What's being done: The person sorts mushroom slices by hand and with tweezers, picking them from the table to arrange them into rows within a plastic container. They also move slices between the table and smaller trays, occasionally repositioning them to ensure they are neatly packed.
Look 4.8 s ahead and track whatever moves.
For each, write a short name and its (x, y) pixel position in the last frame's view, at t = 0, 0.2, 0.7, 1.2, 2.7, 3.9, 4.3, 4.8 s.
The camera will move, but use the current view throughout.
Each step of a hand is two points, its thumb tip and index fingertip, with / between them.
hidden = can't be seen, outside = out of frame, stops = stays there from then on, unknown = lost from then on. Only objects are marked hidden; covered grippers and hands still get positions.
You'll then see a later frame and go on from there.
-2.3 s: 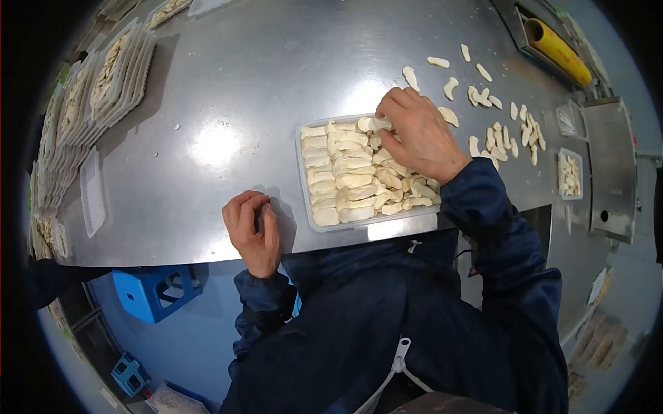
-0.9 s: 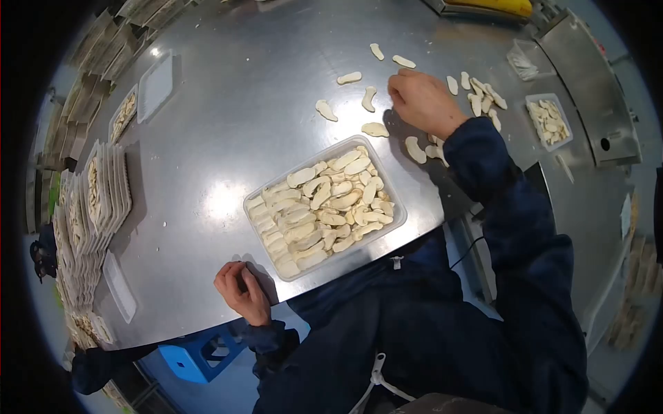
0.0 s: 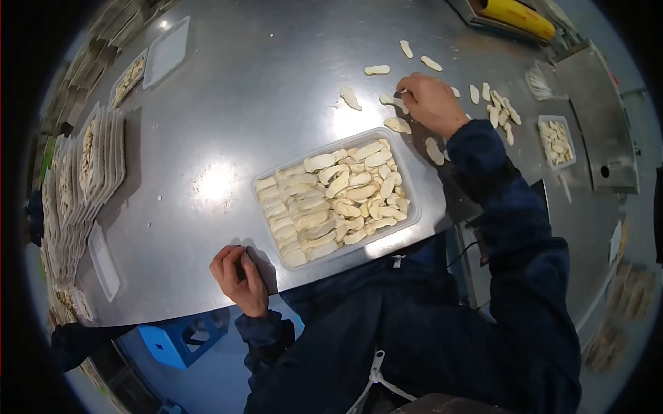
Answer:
curved mushroom slice: (394, 101) (393, 101) (347, 154) (320, 169) stops
round-capped mushroom slice: (456, 158) (456, 158) (456, 158) (456, 158) (456, 158) (432, 183) stops
right hand: (405, 96)/(405, 92) (404, 104)/(408, 97) (363, 156)/(365, 144) (335, 175)/(335, 163) (473, 130)/(476, 126) (443, 194)/(448, 184) (455, 184)/(461, 175) (459, 169)/(468, 162)

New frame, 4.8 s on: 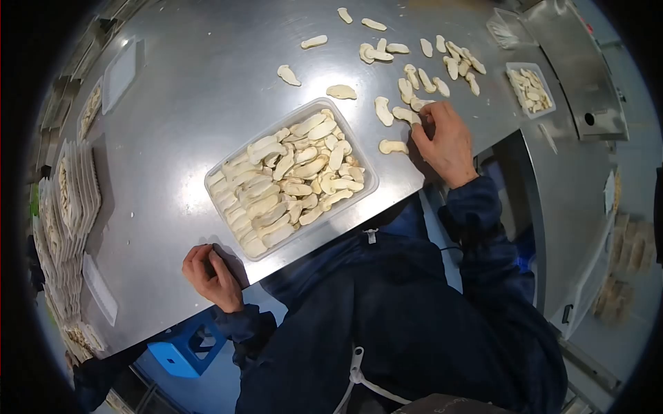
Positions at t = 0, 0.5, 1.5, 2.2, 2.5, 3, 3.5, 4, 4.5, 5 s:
pale mushroom slice: (406, 115) (398, 118) (268, 159) stops
pale mushroom slice: (421, 103) (421, 103) (421, 103) (421, 103) (424, 104) (423, 104) (374, 121) (275, 168) stops
right hand: (416, 126)/(426, 118) (405, 129)/(414, 120) (280, 165)/(284, 151) (441, 105)/(445, 103) (436, 111)/(438, 102) (432, 112)/(433, 103) (386, 134)/(386, 122) (287, 172)/(282, 167) (285, 167)/(280, 162) (398, 123)/(407, 115)

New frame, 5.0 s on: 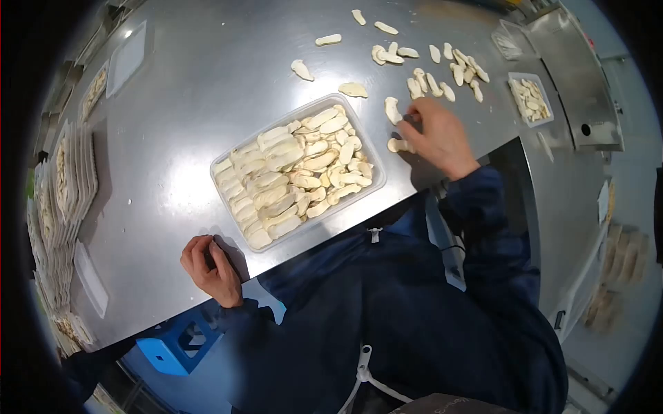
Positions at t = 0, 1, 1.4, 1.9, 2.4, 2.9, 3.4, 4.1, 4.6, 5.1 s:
round-capped mushroom slice: (400, 146) (400, 146) (400, 146) (400, 146) (400, 146) (399, 145) (403, 157) (408, 189) (384, 164) (293, 175)
white curved mushroom slice: (393, 110) (387, 121) (300, 167) (289, 167) stops
right hand: (408, 123)/(416, 116) (395, 128)/(401, 116) (315, 175)/(320, 157) (301, 175)/(308, 161) (380, 133)/(386, 118) (410, 152)/(413, 143) (416, 165)/(421, 155) (424, 197)/(421, 182) (393, 174)/(393, 161) (304, 179)/(301, 171)

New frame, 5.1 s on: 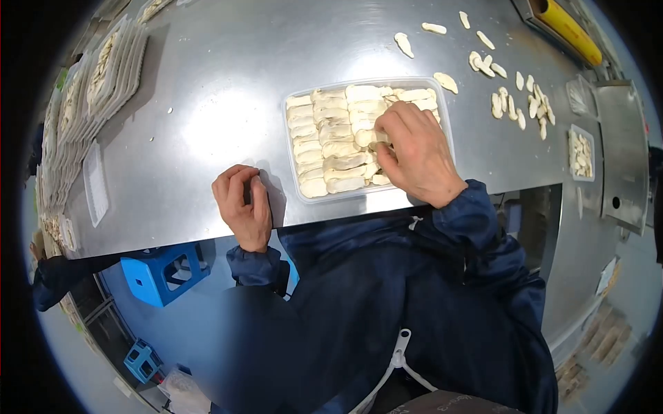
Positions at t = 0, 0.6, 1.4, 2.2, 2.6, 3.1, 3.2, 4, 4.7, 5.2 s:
round-capped mushroom slice: (484, 68) (484, 68) (484, 68) (478, 133) (464, 132) (372, 148) stops
long mushroom slice: (512, 108) (512, 108) (512, 108) (512, 108) (512, 108) (512, 108) (512, 108) (512, 108) (514, 107) (483, 131)
right hand: (387, 144)/(389, 135) (513, 111)/(516, 103) (496, 75)/(497, 71) (482, 141)/(488, 134) (468, 143)/(475, 135) (387, 155)/(389, 146) (386, 157)/(385, 146) (539, 133)/(541, 129) (519, 113)/(522, 113) (511, 152)/(508, 144)

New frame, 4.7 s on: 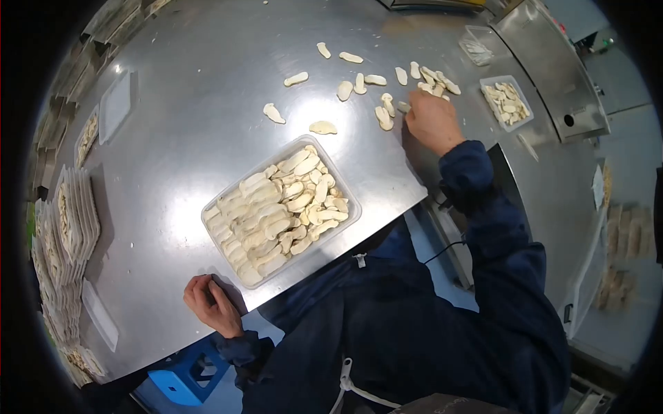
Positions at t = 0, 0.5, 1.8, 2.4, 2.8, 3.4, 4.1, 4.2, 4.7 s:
long mushroom slice: (403, 107) (373, 155) (277, 241) stops
left hand: (210, 284)/(208, 278) (210, 283)/(208, 277) (209, 284)/(207, 278) (210, 283)/(208, 278) (210, 283)/(209, 278) (248, 288)/(273, 309) (265, 280)/(280, 300) stops
right hand: (409, 110)/(414, 107) (410, 158)/(402, 152) (296, 233)/(284, 230) (296, 231)/(287, 223) (332, 211)/(326, 202) (312, 207)/(304, 229) (306, 207)/(300, 229) (306, 207)/(300, 229) (301, 210)/(297, 231)

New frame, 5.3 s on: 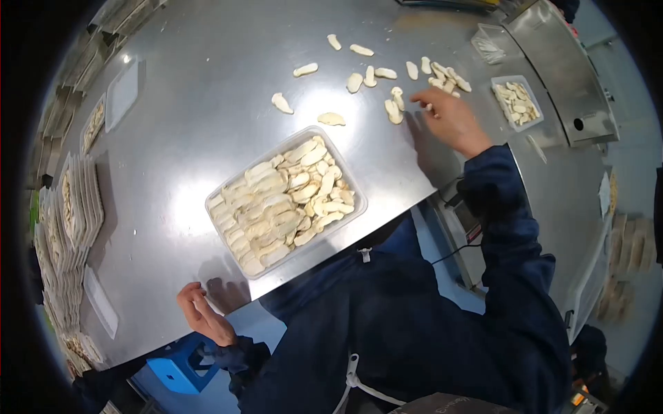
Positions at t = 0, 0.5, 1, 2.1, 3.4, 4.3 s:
round-capped mushroom slice: (393, 112) (379, 108) (371, 126) (387, 168) hidden (300, 238)
left hand: (194, 293)/(204, 294) (206, 282)/(211, 283) (207, 282)/(210, 281) (209, 281)/(212, 281) (210, 283)/(211, 281) (209, 279)/(208, 277)
right hand: (428, 108)/(418, 100) (404, 111)/(388, 98) (381, 134)/(378, 124) (388, 179)/(389, 167) (402, 117)/(398, 108) (394, 74)/(392, 68)

